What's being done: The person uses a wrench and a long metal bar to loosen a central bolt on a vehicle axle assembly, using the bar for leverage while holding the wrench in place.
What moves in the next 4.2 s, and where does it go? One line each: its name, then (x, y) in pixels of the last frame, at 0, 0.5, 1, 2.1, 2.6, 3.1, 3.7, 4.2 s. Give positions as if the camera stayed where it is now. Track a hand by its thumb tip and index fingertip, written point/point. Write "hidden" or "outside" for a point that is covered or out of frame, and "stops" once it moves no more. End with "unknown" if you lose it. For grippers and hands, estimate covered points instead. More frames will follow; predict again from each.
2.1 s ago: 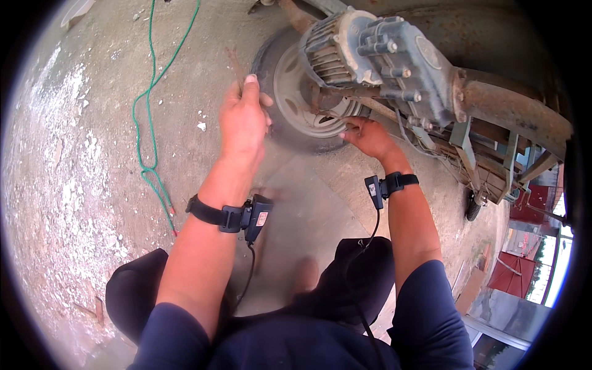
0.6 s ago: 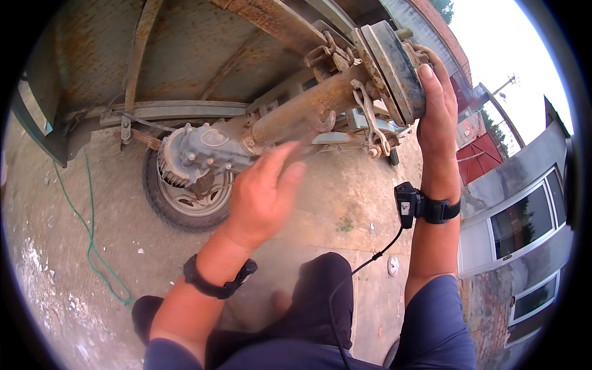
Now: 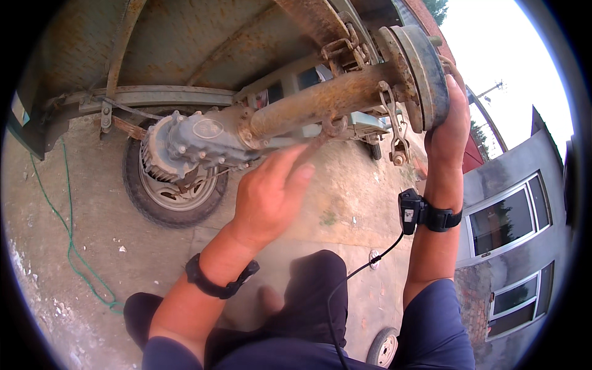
small rusty open-end wrench: (303, 155) (306, 163) (310, 169) (302, 178) (301, 184) (300, 187) (279, 178) (274, 170)
left hand: (309, 171)/(303, 150) (311, 178)/(306, 157) (313, 187)/(307, 166) (307, 191)/(300, 176) (307, 196)/(301, 177) (310, 199)/(303, 179) (293, 188)/(278, 169) (285, 184)/(272, 162)
right hand: (452, 77)/(435, 58) (451, 81)/(438, 57) (448, 80)/(434, 57) (444, 82)/(434, 54) (438, 81)/(430, 55) (457, 78)/(426, 56) (432, 76)/(416, 51) (432, 78)/(421, 58)

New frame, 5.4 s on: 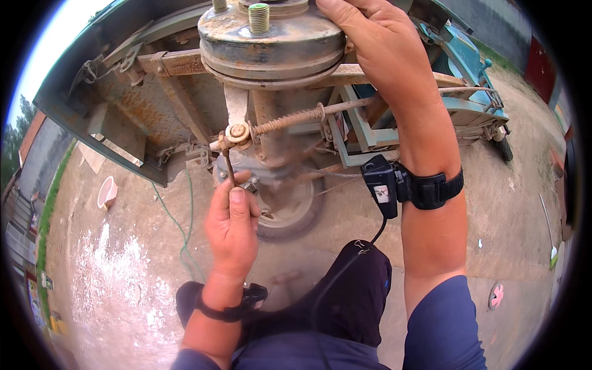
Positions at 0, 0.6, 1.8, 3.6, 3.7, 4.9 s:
small rusty open-end wrench: (232, 180) (255, 195) (235, 187) (254, 195) (253, 196) (247, 161)
left hand: (235, 189)/(248, 174) (254, 206)/(265, 187) (236, 197)/(248, 179) (259, 206)/(262, 182) (259, 204)/(261, 181) (261, 169)/(257, 153)
right hand: outside outside (347, 8)/(330, 0) outside stops

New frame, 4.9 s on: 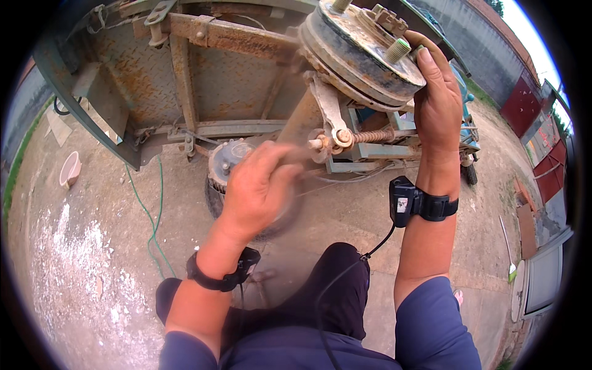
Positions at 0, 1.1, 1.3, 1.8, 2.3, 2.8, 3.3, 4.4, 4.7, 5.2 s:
small rusty open-end wrench: (282, 159) (279, 103) (280, 141) (341, 206) (341, 210) (338, 212) (311, 181) (308, 103) (306, 129) (298, 191)
left hand: (298, 169)/(294, 152) (274, 104)/(275, 84) (281, 150)/(276, 132) (357, 240)/(357, 230) (358, 244)/(360, 237) (351, 247)/(352, 239) (311, 201)/(306, 192) (258, 58)/(265, 49) (253, 93)/(291, 73) (258, 226)/(303, 112)

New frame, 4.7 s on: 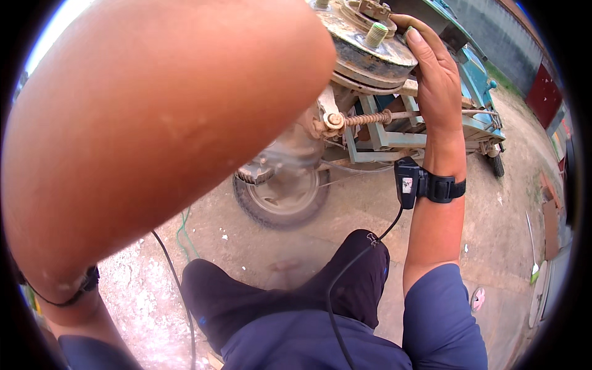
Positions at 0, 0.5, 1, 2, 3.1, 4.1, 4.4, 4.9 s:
small rusty open-end wrench: (275, 108) (261, 162) (318, 191) (238, 215) (264, 211) (300, 321) outside outside
left hand: (226, 82)/(251, 59) (215, 189)/(270, 92) (338, 228)/(327, 188) (257, 232)/(257, 211) (274, 217)/(276, 211) (361, 368)/(344, 366) outside outside
right hand: (414, 29)/(390, 13) (408, 25)/(385, 11) (405, 25)/(384, 9) (409, 110)/(416, 102) (392, 138)/(419, 130) (399, 159)/(405, 151) (430, 188)/(420, 162) (350, 350)/(340, 328)

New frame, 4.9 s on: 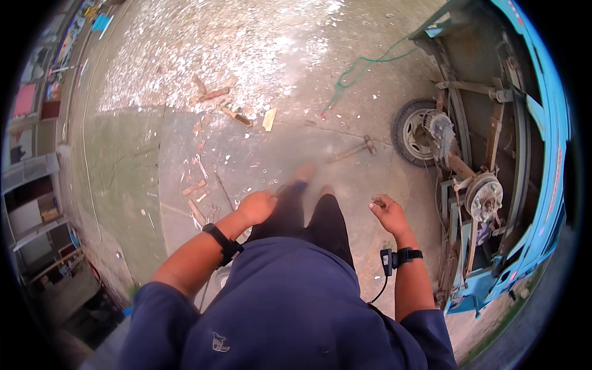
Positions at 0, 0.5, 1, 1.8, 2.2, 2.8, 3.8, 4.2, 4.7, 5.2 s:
small rusty open-end wrench: (318, 216) (270, 228) (255, 225) (250, 220) (249, 221) (252, 223) hidden hidden hidden hidden
large rusty open-end wrench: hidden (214, 219) (214, 219) (214, 219) (214, 219) (214, 219) (214, 221) (203, 226) (257, 235) (340, 275)
long rusty metal bar: (227, 196) (227, 196) (227, 196) (227, 196) (227, 196) (227, 196) (232, 206) (214, 215) (236, 216) (343, 229)
left hand: (275, 200)/(273, 198) (271, 233)/(278, 236) (255, 240)/(259, 240) (219, 265)/(222, 264) (213, 243)/(213, 240) (219, 230)/(217, 226) (216, 232)/(215, 232) (205, 239)/(205, 238) (243, 259)/(239, 246) (351, 271)/(353, 266)
right hand: (371, 206)/(374, 199) (294, 218)/(301, 220) (252, 224)/(256, 229) (252, 223)/(253, 221) (251, 223)/(251, 220) (253, 225)/(254, 221) (241, 218)/(247, 217) (215, 217)/(220, 218) (234, 244)/(242, 238) (329, 286)/(334, 267)

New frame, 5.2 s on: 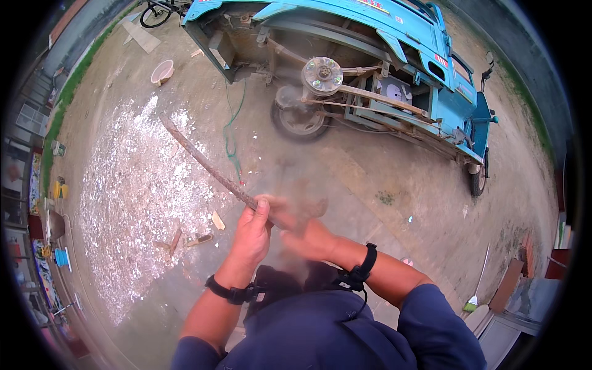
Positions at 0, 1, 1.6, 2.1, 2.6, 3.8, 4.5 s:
large rusty open-end wrench: (301, 227) (364, 169) (359, 133) (335, 126) (340, 119) (331, 124) (340, 124)
long rusty metal bar: (236, 191) (262, 126) (263, 118) (264, 117) (265, 124) (257, 77) (267, 94)
brake drum hub with four studs: (322, 76) (322, 76) (321, 79) (323, 82) (322, 85) stops
left hand: (260, 199)/(273, 202) (245, 143)/(240, 143) (248, 124)/(245, 132) (246, 120)/(245, 130) (244, 128)/(243, 138) (245, 67)/(243, 67) (247, 87)/(239, 91)
right hand: (284, 233)/(273, 220) (360, 174)/(361, 176) (360, 134)/(357, 132) (333, 126)/(333, 126) (339, 121)/(341, 121) (330, 128)/(332, 123) (347, 130)/(348, 145)

